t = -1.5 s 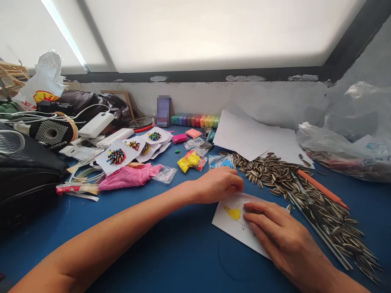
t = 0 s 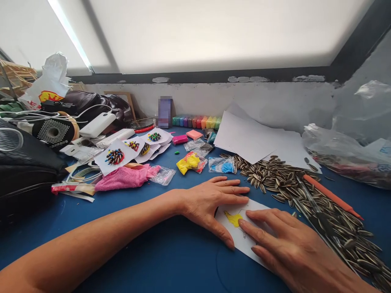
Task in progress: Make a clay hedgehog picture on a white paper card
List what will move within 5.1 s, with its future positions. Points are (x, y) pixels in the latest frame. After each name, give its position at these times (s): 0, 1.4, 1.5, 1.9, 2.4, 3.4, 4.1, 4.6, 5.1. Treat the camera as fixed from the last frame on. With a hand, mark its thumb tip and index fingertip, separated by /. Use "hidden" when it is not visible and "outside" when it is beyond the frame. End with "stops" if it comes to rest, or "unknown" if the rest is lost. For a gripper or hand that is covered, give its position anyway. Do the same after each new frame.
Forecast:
right hand: (255, 241)/(240, 229) (251, 254)/(235, 232) (251, 252)/(234, 232) (247, 254)/(231, 227) (246, 252)/(232, 220) (248, 233)/(233, 216) (246, 230)/(235, 216) (255, 238)/(241, 215) (251, 241)/(238, 218)

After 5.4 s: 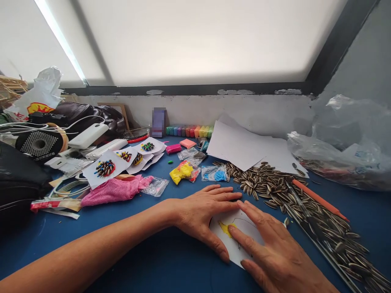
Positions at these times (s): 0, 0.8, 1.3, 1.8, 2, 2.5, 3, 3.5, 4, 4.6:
right hand: (240, 256)/(228, 229) (242, 252)/(234, 223) (240, 250)/(230, 222) (243, 250)/(234, 223) (246, 248)/(236, 226) (247, 249)/(236, 228) (246, 250)/(234, 232) (251, 254)/(236, 232) (243, 259)/(231, 236) (243, 258)/(231, 229)

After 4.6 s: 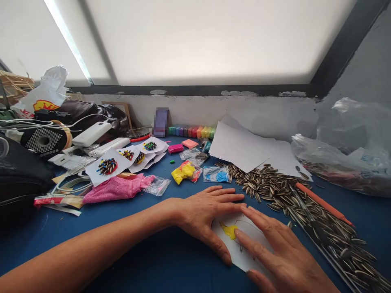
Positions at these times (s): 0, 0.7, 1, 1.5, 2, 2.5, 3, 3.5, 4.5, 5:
white paper card with hedgehog drawing: (247, 240) (247, 240) (247, 240) (247, 244) (252, 231) (268, 214) (249, 238) (241, 245) (244, 241) (252, 242)
left hand: (229, 273)/(253, 211) (231, 269)/(251, 207) (236, 261)/(248, 204) (228, 210)/(234, 206) (229, 194)/(237, 195) (245, 189)/(253, 195) (228, 199)/(234, 201) (220, 206)/(225, 210) (222, 205)/(224, 204) (248, 279)/(263, 236)
right hand: (245, 261)/(233, 231) (244, 269)/(230, 223) (263, 240)/(250, 208) (265, 238)/(251, 218) (274, 231)/(261, 207) (321, 206)/(294, 187) (297, 211)/(283, 202) (255, 240)/(240, 228) (267, 230)/(254, 228) (286, 279)/(268, 267)

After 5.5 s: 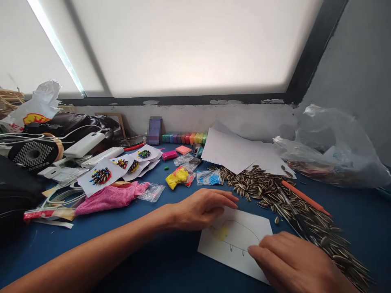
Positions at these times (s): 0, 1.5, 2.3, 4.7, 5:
white paper card with hedgehog drawing: (236, 241) (235, 239) (235, 239) (233, 230) (235, 230)
left hand: (220, 212)/(240, 212) (215, 270)/(242, 212) (216, 267)/(243, 212) (208, 210)/(220, 204) (209, 210)/(220, 204)

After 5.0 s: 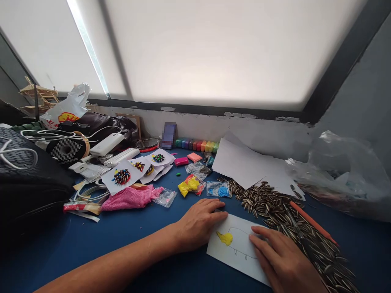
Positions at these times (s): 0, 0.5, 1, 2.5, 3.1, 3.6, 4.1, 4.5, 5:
bag of yellow clay: (189, 186) (189, 186) (189, 186) (204, 176) (196, 170) stops
bag of red clay: (200, 188) (200, 188) (200, 188) (200, 188) (202, 182) (230, 176) (249, 201) (263, 208) (261, 215)
left hand: (217, 223)/(227, 218) (218, 222)/(227, 217) (199, 189)/(204, 175) (203, 180)/(210, 172) (197, 184)/(198, 173) (231, 176)/(229, 174) (246, 193)/(249, 180) (268, 230)/(256, 220) (269, 222)/(259, 227)
right hand: (259, 247)/(249, 237) (264, 250)/(247, 238) (282, 249)/(260, 234) unknown

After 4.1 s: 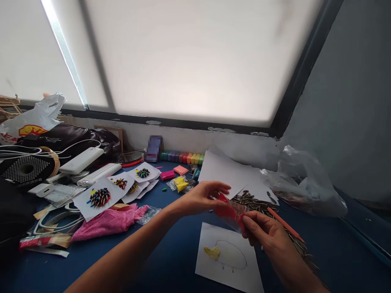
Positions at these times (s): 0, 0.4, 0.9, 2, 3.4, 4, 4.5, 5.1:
bag of red clay: (231, 212) (242, 217) (242, 223) (244, 221) (235, 223) (237, 227) (234, 220) (235, 219)
left hand: (229, 204)/(231, 190) (248, 237)/(238, 229) (248, 229)/(241, 235) (250, 229)/(238, 229) (241, 219)/(235, 216) (248, 219)/(240, 221) (246, 228)/(241, 215) (246, 225)/(238, 224)
right hand: (241, 213)/(240, 228) (239, 219)/(242, 235) (242, 228)/(240, 236) (243, 226)/(241, 231) (249, 222)/(246, 225) (241, 227)/(241, 230) (242, 227)/(243, 230) (241, 222)/(236, 221)

